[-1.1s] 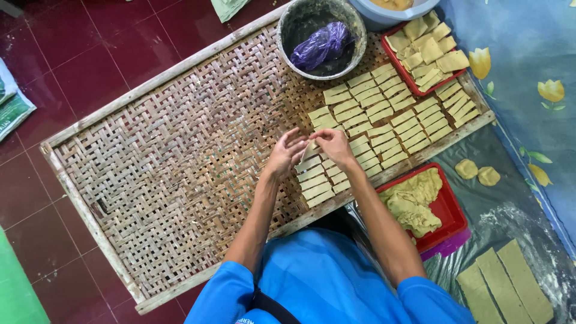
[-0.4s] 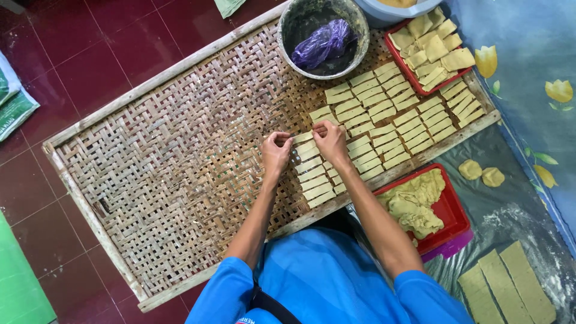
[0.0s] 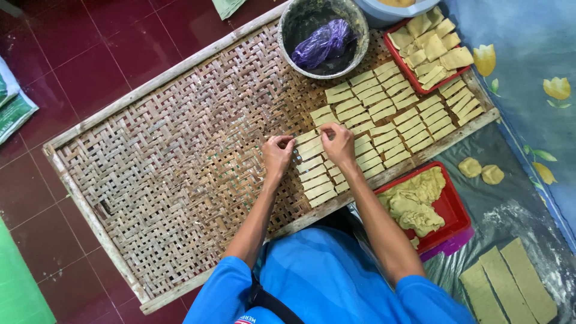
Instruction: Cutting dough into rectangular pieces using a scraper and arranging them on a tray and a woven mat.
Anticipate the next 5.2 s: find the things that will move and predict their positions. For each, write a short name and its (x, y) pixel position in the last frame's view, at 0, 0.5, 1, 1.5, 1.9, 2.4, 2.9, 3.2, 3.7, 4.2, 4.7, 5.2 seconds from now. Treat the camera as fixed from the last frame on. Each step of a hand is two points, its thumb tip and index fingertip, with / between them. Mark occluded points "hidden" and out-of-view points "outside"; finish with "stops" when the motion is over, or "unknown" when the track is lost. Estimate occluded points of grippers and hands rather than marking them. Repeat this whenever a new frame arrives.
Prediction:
thin rectangular dough strip: hidden hidden hidden hidden hidden outside outside outside outside (388, 246) (330, 207) (311, 164)
thin rectangular dough strip: hidden hidden hidden hidden hidden outside outside outside (455, 323) (348, 237) (295, 215) hidden
left hand: (294, 142)/(292, 138) (309, 136)/(308, 131) (315, 136)/(313, 128) (302, 123)/(302, 118) (364, 219)/(367, 216) outside outside outside outside/(457, 322) (352, 199)/(365, 213) (310, 204)/(311, 199) (306, 174)/(306, 171)
right hand: (323, 133)/(320, 130) (350, 162)/(347, 158) (362, 191)/(361, 186) (374, 225)/(373, 219) (406, 270)/(406, 264) outside outside outside outside (389, 252)/(392, 246) (342, 210)/(339, 205) (321, 166)/(319, 164)

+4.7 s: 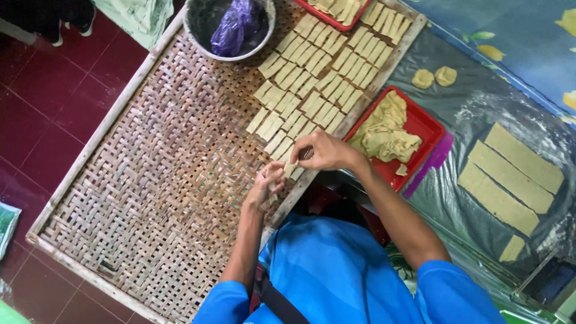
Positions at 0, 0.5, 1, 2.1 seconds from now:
thin rectangular dough strip: (290, 167) (264, 137) (255, 114) (250, 110)
thin rectangular dough strip: (273, 187) hidden hidden (259, 137)
left hand: (281, 171)/(283, 166) (264, 147)/(264, 144) (249, 125)/(245, 124) (232, 112)/(265, 107)
right hand: (301, 164)/(295, 161) (272, 134)/(270, 132) (266, 108)/(265, 103) (262, 119)/(260, 114)

